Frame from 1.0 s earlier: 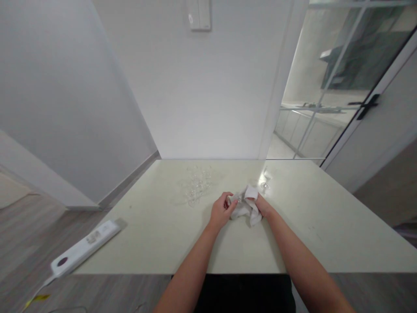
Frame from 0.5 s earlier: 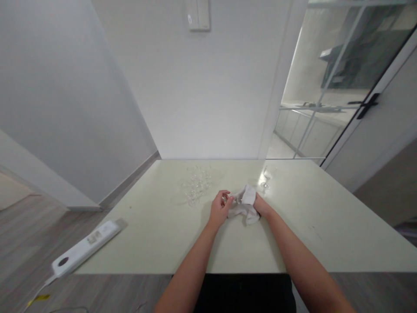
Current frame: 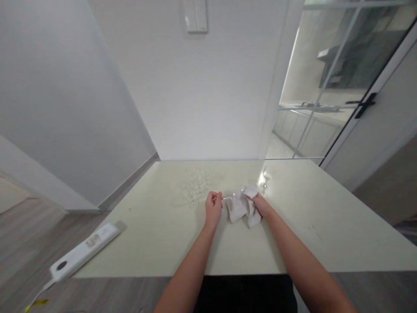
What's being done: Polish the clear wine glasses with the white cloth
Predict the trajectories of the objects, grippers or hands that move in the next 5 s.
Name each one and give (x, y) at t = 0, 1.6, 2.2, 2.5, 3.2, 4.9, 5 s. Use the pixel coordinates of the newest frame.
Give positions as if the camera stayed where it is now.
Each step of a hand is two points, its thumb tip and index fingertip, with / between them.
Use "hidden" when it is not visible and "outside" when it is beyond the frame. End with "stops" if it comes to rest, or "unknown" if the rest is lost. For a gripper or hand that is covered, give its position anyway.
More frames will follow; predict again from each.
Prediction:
left hand: (221, 193)/(220, 199) (219, 193)/(221, 200) (221, 193)/(223, 200) (221, 193)/(223, 200) (223, 195)/(225, 201) (238, 203)/(230, 194) (238, 204)/(230, 195)
right hand: (244, 195)/(244, 191) (245, 192)/(238, 196) (243, 201)/(238, 193) (241, 204)/(236, 198) (243, 202)/(236, 196) (236, 203)/(236, 203) (236, 204)/(235, 203)

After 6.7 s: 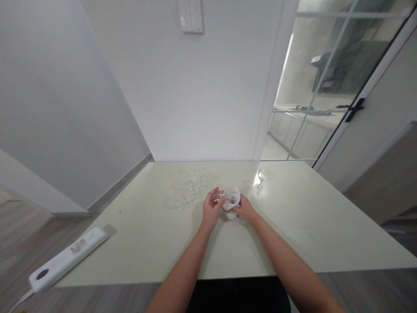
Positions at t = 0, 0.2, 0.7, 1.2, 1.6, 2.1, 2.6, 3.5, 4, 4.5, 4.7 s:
white cloth: (232, 203) (235, 203) (236, 208) (238, 204) (239, 203) (235, 211) stops
clear wine glass: (225, 199) (220, 197) (224, 197) (229, 197) (216, 197) (218, 194) (235, 204) (235, 195) stops
left hand: (224, 198)/(218, 189) (217, 196)/(213, 187) (226, 201)/(218, 187) (231, 204)/(223, 189) (220, 196)/(209, 185) (225, 199)/(213, 186) (237, 212)/(234, 194) (230, 202)/(228, 197) (233, 204)/(232, 200) stops
right hand: (228, 206)/(228, 199) (233, 199)/(233, 195) (232, 200)/(231, 199) (232, 202)/(233, 194) (239, 196)/(241, 193) (232, 207)/(231, 191) (232, 207)/(229, 197) (232, 206)/(229, 198) (234, 206)/(230, 198) (234, 204)/(232, 196) (235, 203)/(231, 195)

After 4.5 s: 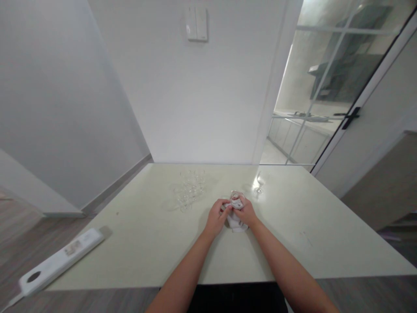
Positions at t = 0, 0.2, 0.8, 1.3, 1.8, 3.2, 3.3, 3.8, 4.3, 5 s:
white cloth: (235, 215) (235, 215) (255, 206) (263, 210) (263, 210) (243, 221) (240, 219) (240, 221) (225, 217) (234, 206)
clear wine glass: (236, 199) (236, 200) (258, 187) (260, 192) stops
left hand: (231, 206)/(231, 203) (230, 205)/(230, 202) (232, 208)/(229, 198) (232, 208)/(230, 199) (235, 211)/(232, 200) (235, 210)/(231, 215) (227, 204)/(225, 209) (232, 208)/(226, 213) (215, 198)/(215, 202) (240, 219)/(241, 219)
right hand: (233, 207)/(231, 199) (234, 207)/(230, 198) (254, 191)/(255, 193) (260, 196)/(260, 194) (259, 196)/(261, 194) (235, 202)/(232, 202) (237, 199)/(235, 201) (236, 200)/(237, 204) (235, 202)/(239, 208) (232, 213)/(230, 208)

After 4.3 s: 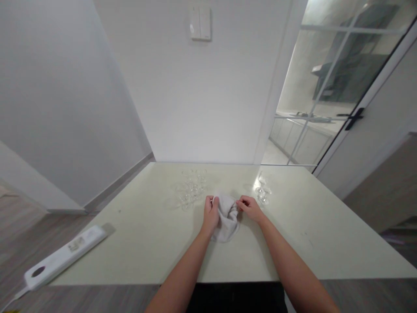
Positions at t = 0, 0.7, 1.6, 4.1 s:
white cloth: (226, 217) (236, 206) (249, 198) (237, 209)
left hand: (216, 198)/(217, 202) (241, 219)/(243, 219) (241, 218)/(242, 217) (228, 208)/(227, 196)
right hand: (236, 202)/(241, 208) (233, 213)/(231, 208) (253, 194)/(241, 193) (233, 211)/(231, 200)

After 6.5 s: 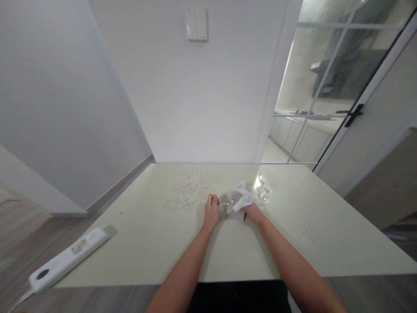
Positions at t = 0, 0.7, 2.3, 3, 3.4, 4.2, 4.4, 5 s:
right hand: (237, 206)/(237, 197) (241, 197)/(236, 195) (232, 212)/(232, 201) (243, 200)/(234, 201) (242, 201)/(233, 202) (241, 204)/(232, 205) (241, 204)/(232, 205) (240, 196)/(233, 198)

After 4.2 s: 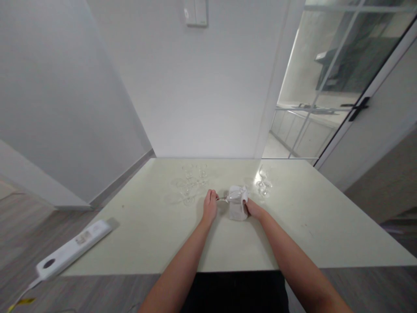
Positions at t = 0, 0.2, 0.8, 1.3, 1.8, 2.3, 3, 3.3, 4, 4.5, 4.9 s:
clear wine glass: (233, 198) (233, 198) (232, 196) (232, 196) (232, 195) (232, 196) (231, 196) (233, 196) (236, 195) (246, 189) (237, 196)
left hand: (214, 189)/(217, 198) (215, 189)/(217, 198) (213, 187)/(216, 197) (213, 187)/(217, 197) (215, 188)/(217, 197) (215, 188)/(217, 197) (215, 189)/(217, 197) (216, 188)/(218, 197) (221, 189)/(222, 196) (237, 200)/(239, 205) (230, 195)/(225, 192)
right hand: (241, 198)/(232, 199) (241, 198)/(232, 199) (240, 191)/(233, 192) (236, 194)/(234, 193) (237, 195)/(235, 193) (235, 196)/(233, 193) (235, 197)/(233, 195) (237, 197)/(235, 195) (235, 201)/(235, 195) (241, 193)/(240, 191) (234, 203)/(233, 200)

